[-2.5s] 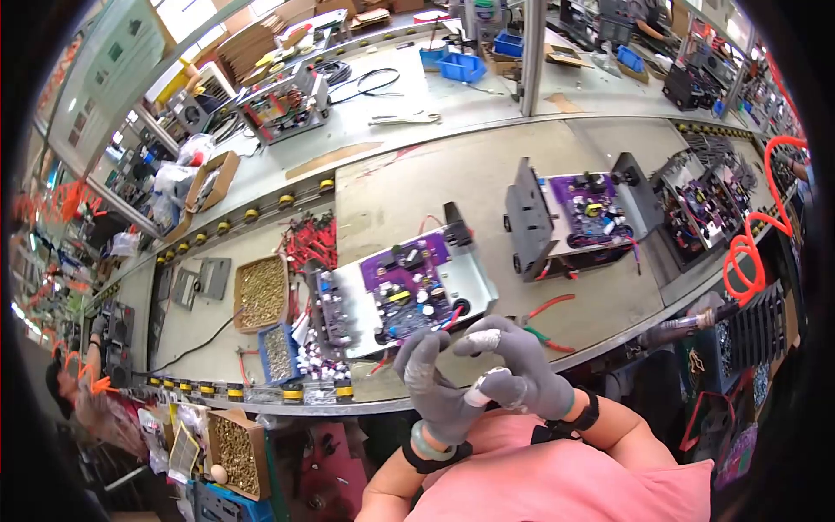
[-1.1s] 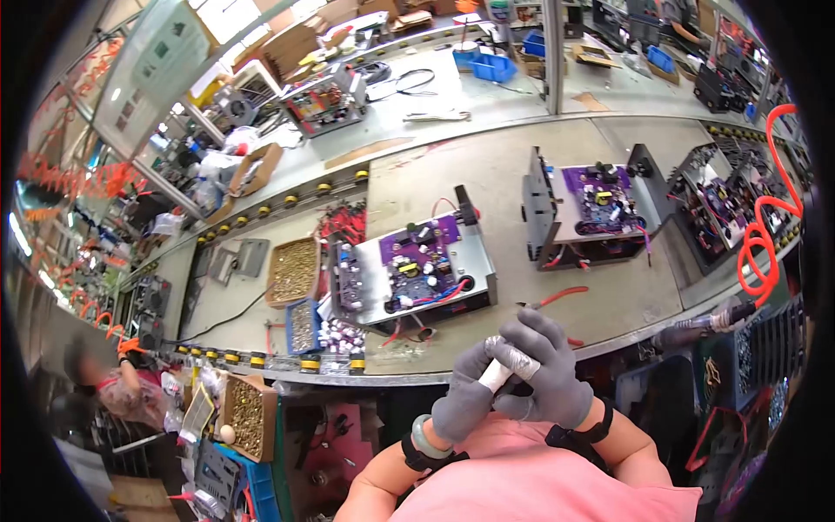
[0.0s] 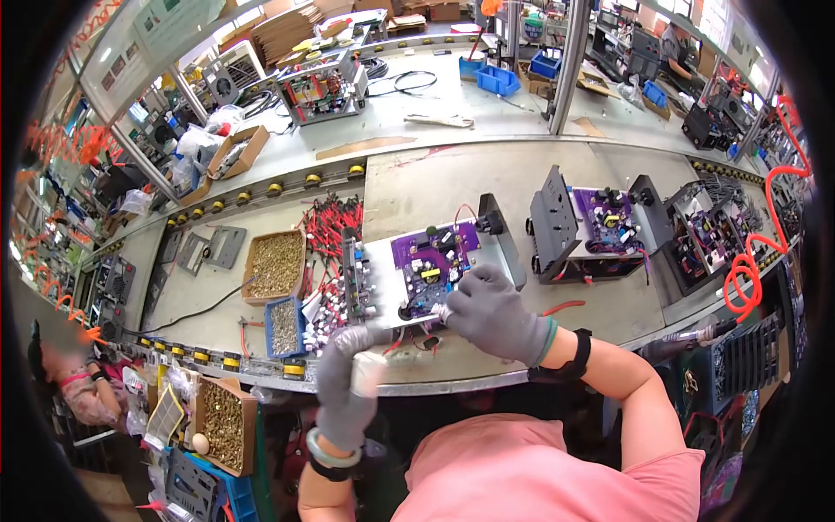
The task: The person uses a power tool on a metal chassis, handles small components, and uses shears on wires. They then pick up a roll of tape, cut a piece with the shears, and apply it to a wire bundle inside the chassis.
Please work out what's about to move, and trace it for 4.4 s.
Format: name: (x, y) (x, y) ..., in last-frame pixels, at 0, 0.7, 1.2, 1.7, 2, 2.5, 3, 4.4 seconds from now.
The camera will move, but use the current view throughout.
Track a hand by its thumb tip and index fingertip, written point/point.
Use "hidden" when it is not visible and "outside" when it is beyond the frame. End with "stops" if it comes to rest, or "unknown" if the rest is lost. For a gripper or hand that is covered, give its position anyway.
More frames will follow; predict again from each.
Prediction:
left hand: (375, 353)/(381, 344) (460, 255)/(466, 244) (471, 275)/(467, 266) (391, 263)/(395, 247) (390, 260)/(395, 244) (394, 263)/(395, 252) (385, 287)/(387, 258) (386, 238)/(381, 210)
right hand: (463, 319)/(458, 313) (474, 261)/(475, 251) (476, 266)/(484, 260) (471, 261)/(472, 258) (467, 260)/(471, 258) (466, 269)/(467, 269) (472, 319)/(474, 312) (472, 244)/(480, 242)

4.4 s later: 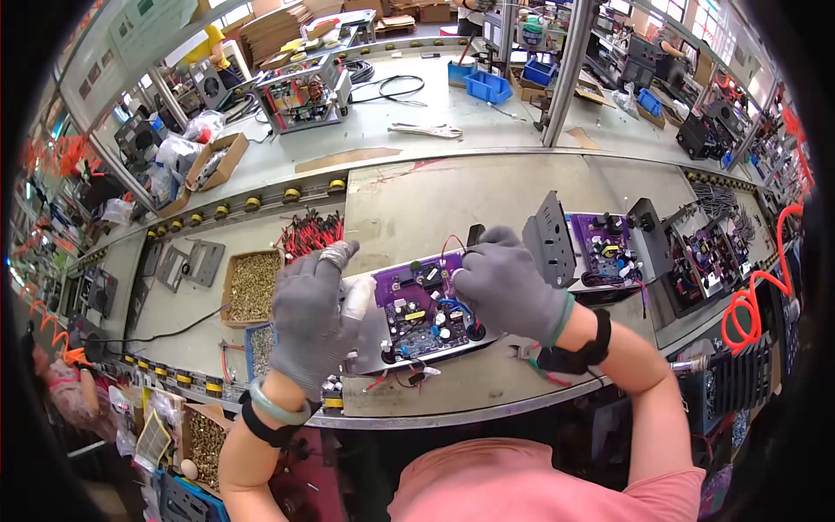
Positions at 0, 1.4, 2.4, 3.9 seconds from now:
left hand: (363, 285)/(358, 253) (367, 311)/(367, 290) (391, 337)/(401, 321) (344, 299)/(348, 285)
right hand: (461, 286)/(469, 284) (451, 291)/(444, 281) (401, 326)/(395, 315) (374, 358)/(376, 353)

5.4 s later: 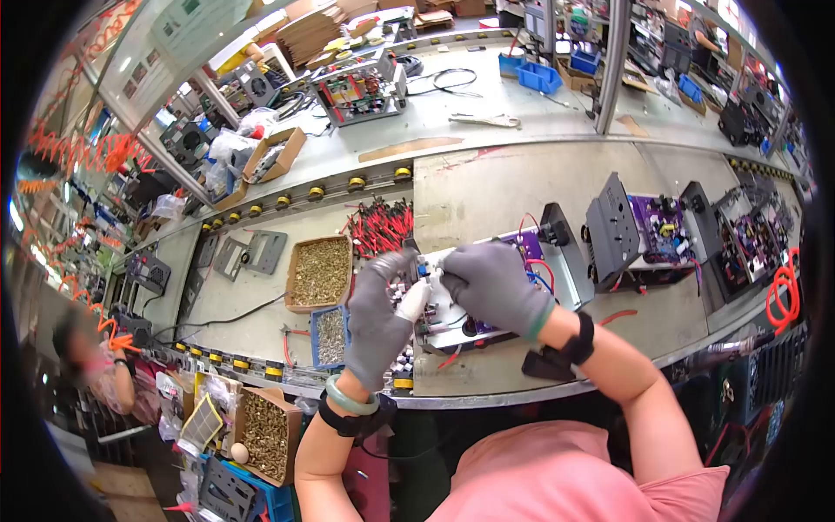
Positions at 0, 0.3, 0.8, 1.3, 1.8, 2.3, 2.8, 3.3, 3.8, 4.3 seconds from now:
metal chassis with purple circuit board: (489, 284) (487, 280) (487, 283) (482, 287) (482, 287) (477, 287) (471, 285) (481, 291) stops
left hand: (417, 287)/(407, 257) (424, 307)/(425, 271) (424, 306)/(421, 272) (438, 289)/(440, 270) (413, 296)/(413, 281) (430, 315)/(412, 267) (432, 316)/(411, 267) (439, 311)/(408, 268) (360, 340)/(363, 332) (390, 359)/(381, 349)
right hand: (448, 277)/(453, 277) (448, 278)/(450, 277) (445, 284)/(445, 282) (442, 291)/(443, 286) (452, 282)/(445, 286) (430, 284)/(432, 284) (430, 282)/(437, 285) (437, 283)/(440, 287) (536, 277)/(523, 262) (535, 280)/(527, 267)

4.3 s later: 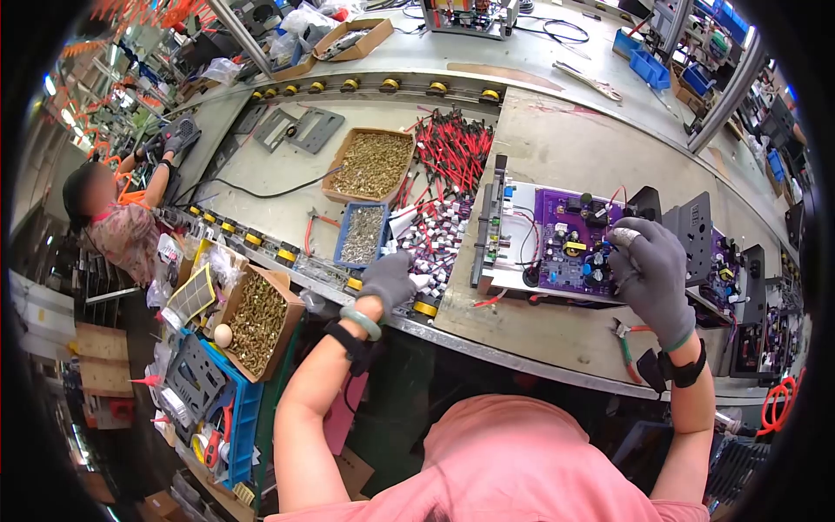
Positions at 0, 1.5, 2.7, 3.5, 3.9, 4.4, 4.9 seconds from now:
metal chassis with purple circuit board: (558, 241) (578, 243) (571, 243) (577, 240) (568, 232) stops
white connector cable: (420, 281) hidden hidden (527, 183) (515, 211) (510, 204) (524, 215)
left hand: (420, 278)/(412, 264) (566, 211)/(564, 205) (562, 233)/(521, 199) (510, 190)/(524, 162) (521, 232)/(513, 194) (517, 229)/(508, 193) (412, 166)/(414, 167)
right hand: (619, 256)/(619, 239) (639, 248)/(642, 231) (639, 241)/(641, 237) (530, 201)/(529, 194) (537, 194)/(534, 191) (528, 188)/(523, 184) (637, 245)/(647, 222)

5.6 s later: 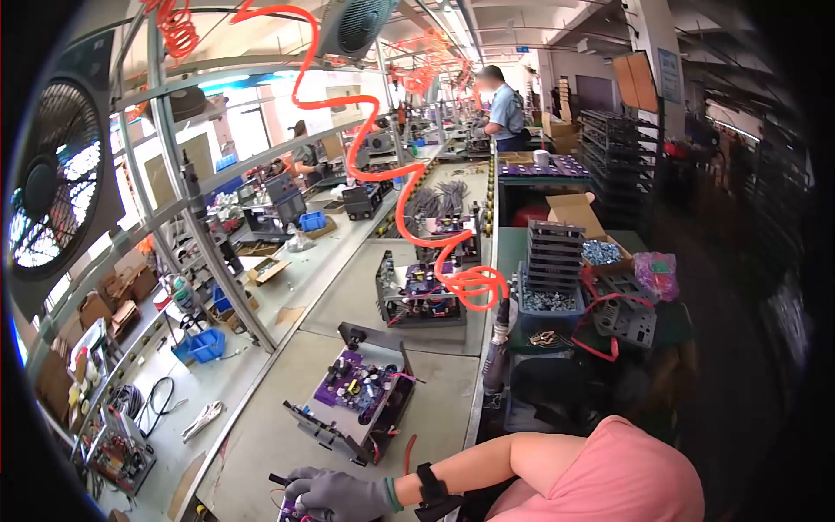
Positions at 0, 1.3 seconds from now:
metal chassis with purple circuit board: (295, 509) outside
left hand: (287, 394)/(288, 403) outside

